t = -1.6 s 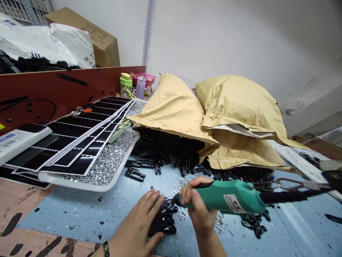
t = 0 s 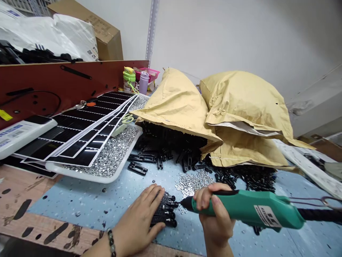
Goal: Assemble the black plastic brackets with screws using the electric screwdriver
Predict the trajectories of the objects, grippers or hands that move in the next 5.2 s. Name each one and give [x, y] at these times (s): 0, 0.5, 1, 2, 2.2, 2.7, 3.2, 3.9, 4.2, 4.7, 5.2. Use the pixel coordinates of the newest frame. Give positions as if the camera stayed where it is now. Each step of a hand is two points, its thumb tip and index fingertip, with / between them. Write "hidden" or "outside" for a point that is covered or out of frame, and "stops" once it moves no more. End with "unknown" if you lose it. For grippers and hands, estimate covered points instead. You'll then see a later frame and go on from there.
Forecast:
green electric screwdriver: [246, 208] [254, 213] [250, 224] [250, 228] [227, 210] [250, 237] [246, 235] [241, 232] [254, 244] [243, 230] [251, 244]
left hand: [162, 219]/[166, 190] [162, 220]/[166, 190] [162, 221]/[165, 190] [161, 220]/[171, 200] [162, 220]/[169, 194] [162, 221]/[167, 193] [163, 223]/[166, 193] [165, 224]/[170, 195] [166, 224]/[171, 197] [165, 224]/[166, 191] [165, 222]/[166, 192]
right hand: [214, 195]/[212, 190] [221, 198]/[218, 193] [210, 205]/[208, 199] [208, 205]/[208, 199] [197, 198]/[199, 194] [196, 210]/[196, 203] unknown

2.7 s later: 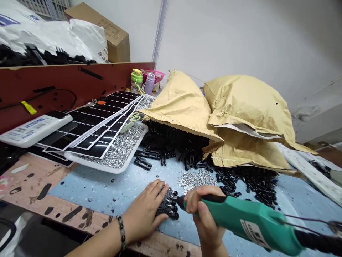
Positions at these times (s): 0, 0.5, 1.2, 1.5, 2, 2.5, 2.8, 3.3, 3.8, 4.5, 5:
green electric screwdriver: [243, 218] [240, 216] [235, 212] [246, 222] [237, 212] [242, 221] [238, 222] [238, 219] [236, 228] outside outside
bunch of black plastic brackets: [167, 203] [167, 203] [167, 203] [167, 203] [167, 203] [167, 203] [167, 203] [167, 203] [167, 203] [160, 195] [173, 204]
left hand: [164, 212]/[170, 186] [165, 214]/[169, 186] [167, 214]/[172, 188] [168, 214]/[173, 191] [167, 214]/[169, 185] [167, 213]/[169, 186] [167, 213]/[169, 186] [166, 213]/[169, 186] [166, 213]/[169, 187] [183, 206]/[187, 214] [171, 189]/[173, 190]

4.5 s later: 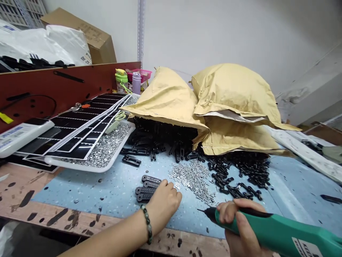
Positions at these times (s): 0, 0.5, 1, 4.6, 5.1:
green electric screwdriver: [281, 234] [273, 232] [268, 226] outside outside
bunch of black plastic brackets: [149, 189] [159, 195] [158, 194] [153, 194] [153, 194]
left hand: [172, 197]/[177, 204] [157, 181]/[159, 182] [156, 189]/[158, 193] outside outside
right hand: [240, 210]/[239, 202] [248, 213]/[246, 205] [225, 200]/[226, 193] outside outside

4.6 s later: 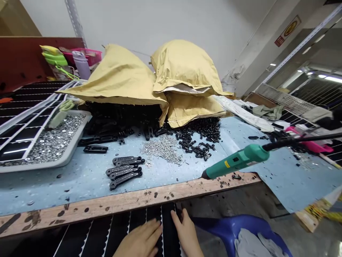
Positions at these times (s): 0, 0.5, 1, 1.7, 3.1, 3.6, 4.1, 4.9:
bunch of black plastic brackets: [125, 171] [125, 171] [125, 171] [125, 171] [124, 169] [114, 180] [118, 178] [119, 176]
strip of black adhesive pads: hidden hidden hidden [131, 197] [111, 201] hidden hidden [106, 206]
left hand: [157, 240]/[170, 221] [156, 231]/[166, 212] [157, 228]/[164, 211] [132, 195]/[145, 195] [95, 205]/[117, 182] [95, 193]/[108, 179] [94, 205]/[109, 185] [95, 207]/[115, 183]
right hand: [174, 211]/[179, 207] [169, 212]/[169, 210] [181, 200]/[178, 211] [137, 228]/[137, 211] [127, 177]/[131, 181] [119, 168]/[112, 162] [124, 171]/[127, 178] [123, 175]/[126, 184]

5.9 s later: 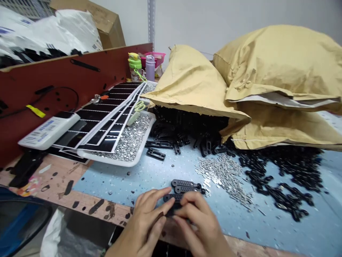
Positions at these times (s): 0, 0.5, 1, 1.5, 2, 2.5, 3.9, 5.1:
bunch of black plastic brackets: [181, 196] [178, 197] [181, 197] [188, 198] [187, 197] [189, 195] [184, 197] [192, 200]
strip of black adhesive pads: [164, 231] [160, 227] [166, 222] [172, 217] [173, 219] hidden [165, 211] hidden
left hand: [157, 213]/[174, 195] [154, 218]/[170, 201] [158, 211]/[178, 196] [166, 211]/[184, 190] [168, 211]/[185, 191] [170, 204]/[188, 189] [165, 201]/[179, 188] [185, 229]/[182, 175]
right hand: [185, 210]/[179, 215] [181, 192]/[185, 207] [179, 198]/[180, 192] [197, 184]/[199, 196] [193, 181]/[195, 194] [190, 188]/[190, 185] [187, 175]/[188, 187] [208, 201]/[218, 182]

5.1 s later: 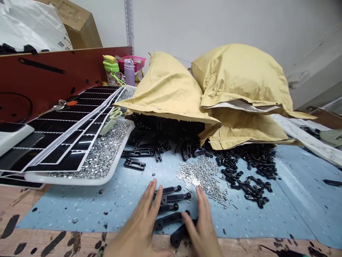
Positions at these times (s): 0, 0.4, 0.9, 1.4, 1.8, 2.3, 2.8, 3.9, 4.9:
bunch of black plastic brackets: [172, 211] [168, 204] [173, 207] [161, 243] [161, 235] [169, 229] [163, 220] [166, 223] [161, 219]
strip of black adhesive pads: hidden hidden hidden [135, 244] [123, 237] outside outside hidden hidden
left hand: [166, 246]/[161, 188] [159, 225]/[169, 190] [167, 222]/[173, 189] [145, 215]/[161, 228] outside/[151, 223] outside/[168, 211] outside/[176, 254] outside/[165, 240] outside/[170, 232]
right hand: [189, 209]/[197, 187] [169, 217]/[170, 192] [210, 201]/[200, 185] [173, 198]/[169, 207] [165, 210]/[161, 195] [198, 217]/[198, 223] [179, 226]/[183, 234] [183, 244]/[182, 254] [176, 213]/[179, 222]

